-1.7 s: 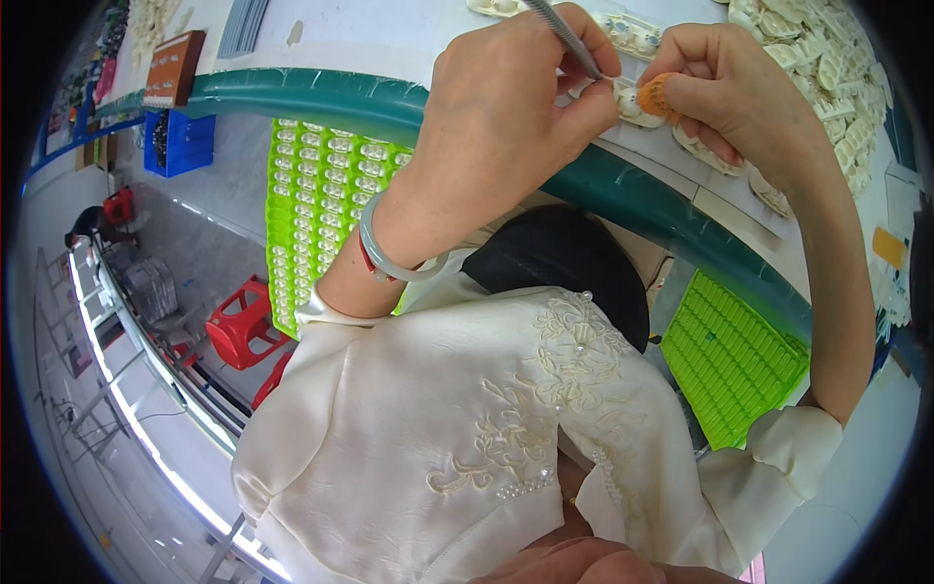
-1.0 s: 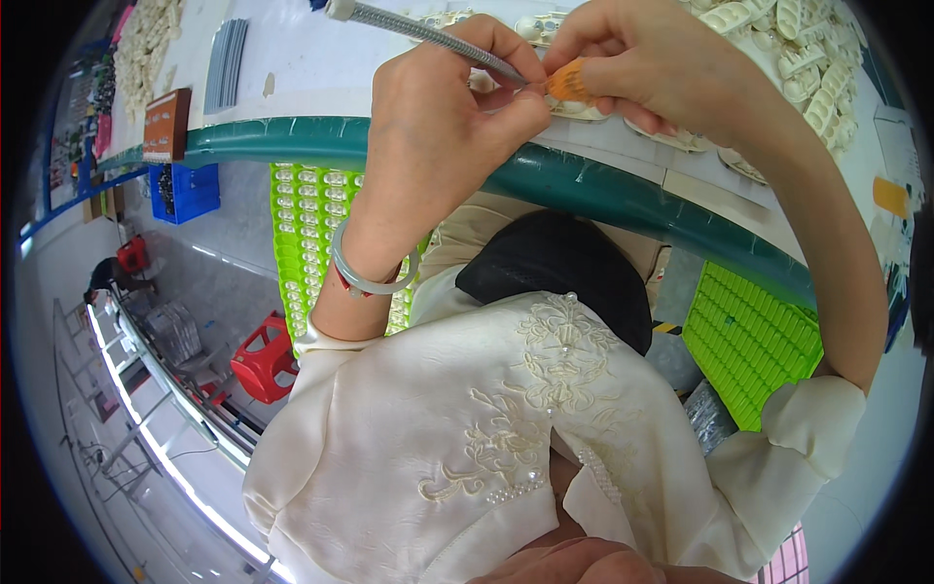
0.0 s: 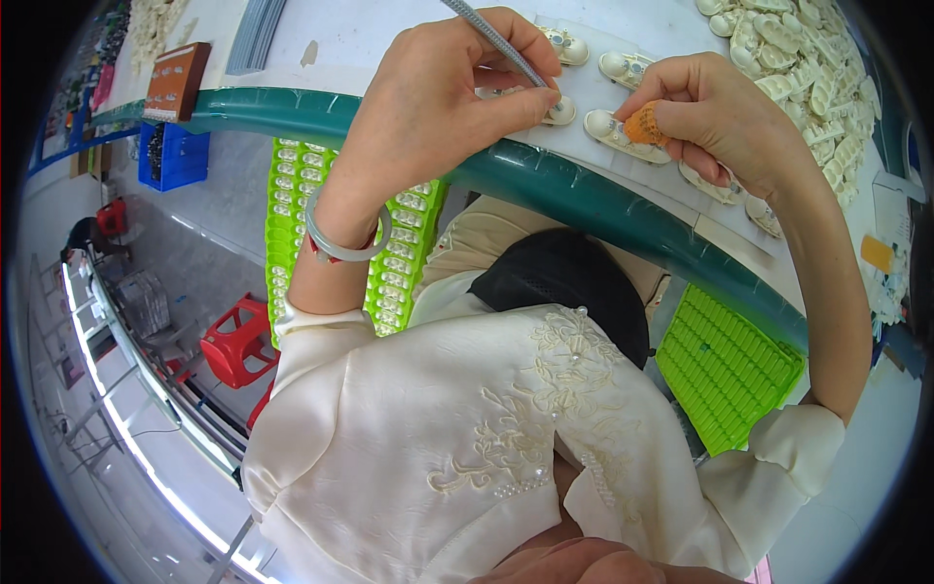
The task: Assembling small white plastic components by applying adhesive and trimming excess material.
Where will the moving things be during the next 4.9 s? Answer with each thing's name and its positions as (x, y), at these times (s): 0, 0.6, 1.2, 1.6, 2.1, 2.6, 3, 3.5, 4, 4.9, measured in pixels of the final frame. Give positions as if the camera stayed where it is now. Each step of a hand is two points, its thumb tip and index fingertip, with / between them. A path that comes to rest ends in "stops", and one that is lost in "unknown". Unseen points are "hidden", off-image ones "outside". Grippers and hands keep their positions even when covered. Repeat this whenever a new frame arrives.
silver rod of stacked magnets: (489, 32) (503, 18) (523, 20) (431, 25) (458, 27) (430, 25) outside outside stops
amber glue squeeze bottle: (876, 254) (876, 254) (876, 254) (876, 254) (876, 254) (876, 254) (876, 254) (876, 254) (876, 254) (860, 217)
left hand: (546, 100)/(544, 74) (534, 91)/(538, 74) (521, 97)/(534, 83) (503, 62)/(491, 40) (506, 88)/(505, 78) (491, 91)/(492, 81) outside (448, 48)/(457, 27) (479, 120)/(484, 93) (476, 143)/(461, 98)
right hand: (639, 117)/(638, 129) (652, 127)/(636, 130) (569, 103)/(567, 112) (575, 95)/(569, 105) (572, 90)/(560, 93) (538, 84)/(544, 99) (533, 86)/(543, 100) (538, 87)/(546, 100) (525, 98)/(522, 104) (853, 215)/(859, 232)

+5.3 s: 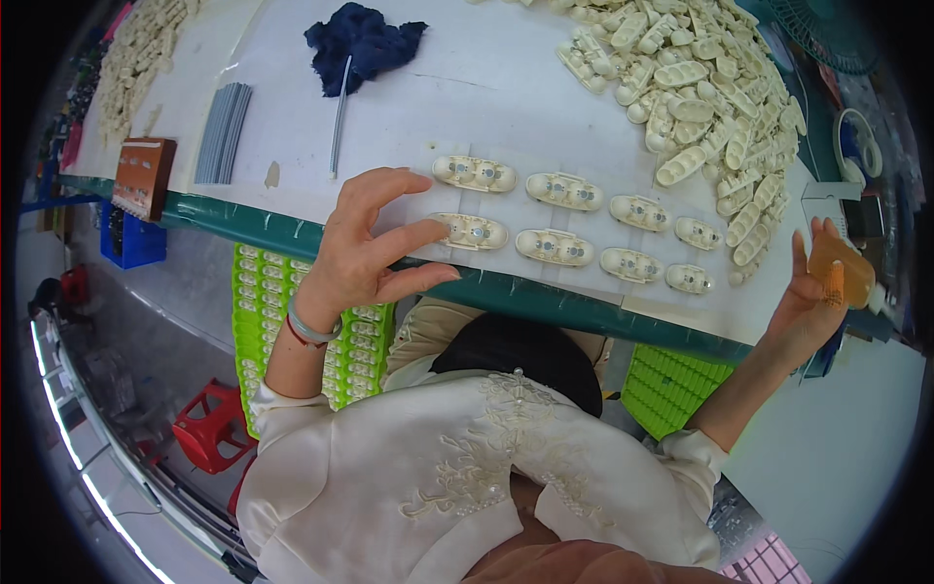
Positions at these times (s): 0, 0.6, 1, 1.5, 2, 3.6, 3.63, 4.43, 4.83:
amber glue squeeze bottle: (842, 270) (756, 163) (624, 205) (545, 268) (544, 262) (577, 286) (573, 284) (568, 284) (626, 305)
left hand: (448, 271)/(436, 229) (456, 278)/(439, 239) (460, 286)/(451, 242) (458, 288)/(450, 241) (459, 287)/(453, 239) (453, 291)/(448, 245) stops
right hand: (840, 280)/(840, 231) (785, 166)/(745, 119) (629, 204)/(625, 153) (504, 301)/(544, 236) (516, 272)/(534, 224) (522, 307)/(582, 256) (521, 306)/(583, 256) (525, 293)/(581, 254) (587, 302)/(648, 280)

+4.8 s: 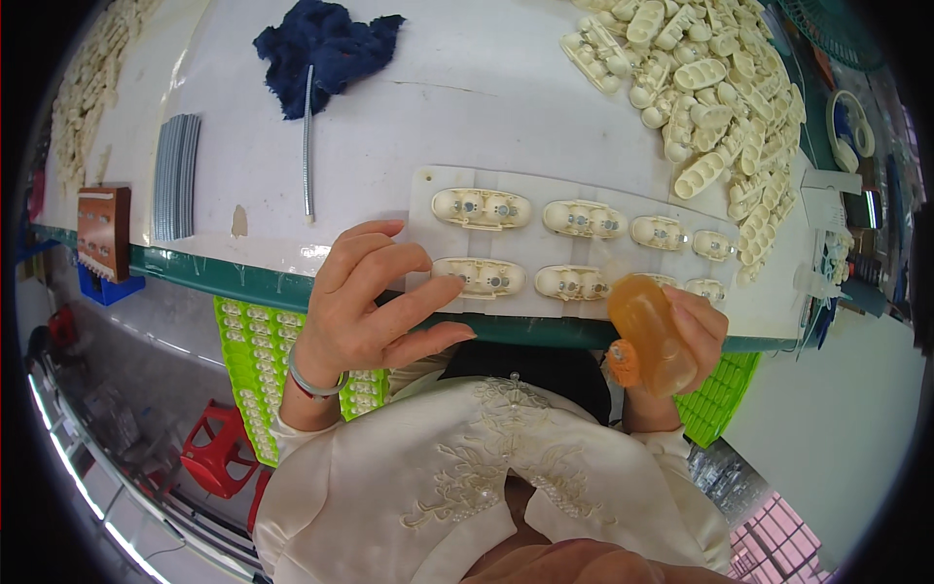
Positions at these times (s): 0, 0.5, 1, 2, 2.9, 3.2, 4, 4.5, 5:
amber glue squeeze bottle: (651, 333) (644, 334) (637, 330) (659, 328) (705, 331) (696, 327) (713, 334) (728, 341) (726, 331)
left hand: (462, 334)/(452, 284) (465, 336)/(445, 285) (459, 328)/(450, 284) (447, 321)/(413, 267) (434, 315)/(398, 255) (435, 312)/(396, 254) (427, 307)/(390, 248) (422, 307)/(386, 246) (414, 302)/(383, 247)
right hand: (612, 332)/(676, 311) (605, 345)/(666, 312) (597, 342)/(658, 313) (614, 338)/(679, 307) (673, 334)/(718, 308) (667, 327)/(713, 303) (687, 323)/(726, 313) (703, 334)/(743, 321) (709, 317)/(742, 315)

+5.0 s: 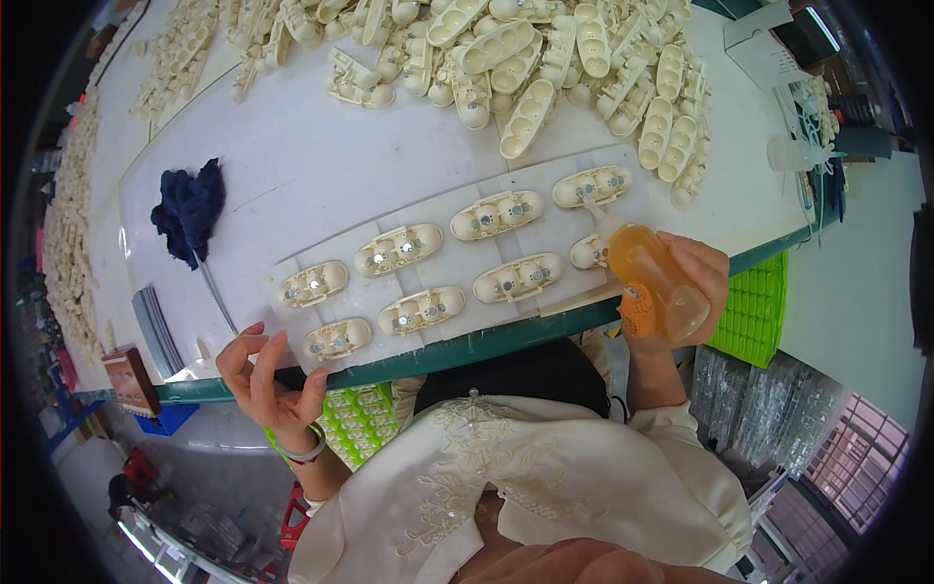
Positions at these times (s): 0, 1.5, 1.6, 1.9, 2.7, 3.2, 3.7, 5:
amber glue squeeze bottle: (657, 282) (697, 275) (697, 274) (693, 266) (439, 409) (435, 390) (438, 393) (466, 396)
right hand: (623, 274)/(675, 250) (656, 257)/(713, 239) (658, 257)/(715, 240) (659, 253)/(715, 235) (449, 423)/(449, 396) (444, 389)/(424, 378) (452, 378)/(429, 380) (476, 391)/(470, 384)

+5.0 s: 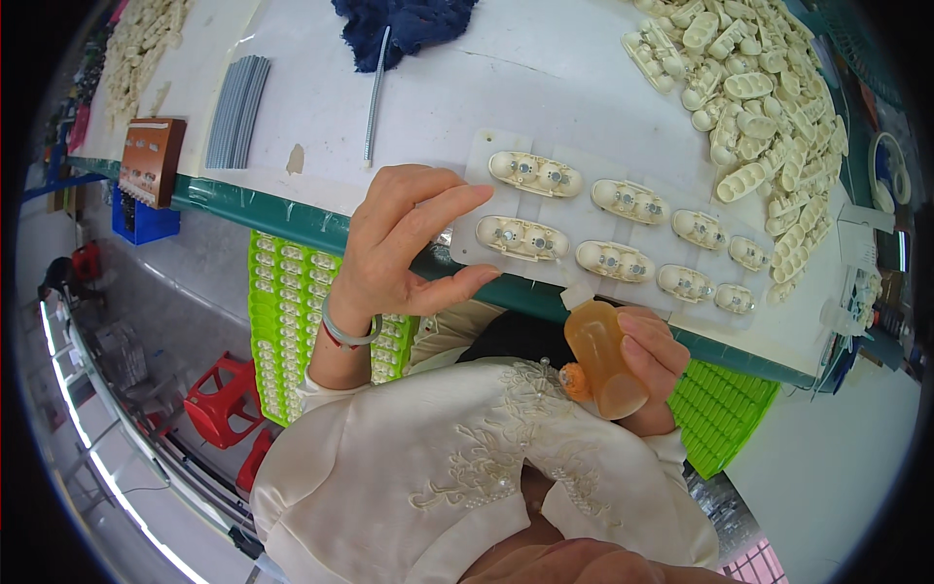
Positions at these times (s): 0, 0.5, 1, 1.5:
amber glue squeeze bottle: (604, 356) (642, 372) (649, 359) (657, 359)
left hand: (490, 263)/(485, 190) (486, 260)/(478, 185) (483, 258)/(477, 181) (478, 253)/(470, 177)
right hand: (608, 356)/(626, 346) (597, 372)/(660, 369) (632, 364)/(662, 343) (649, 361)/(674, 341)

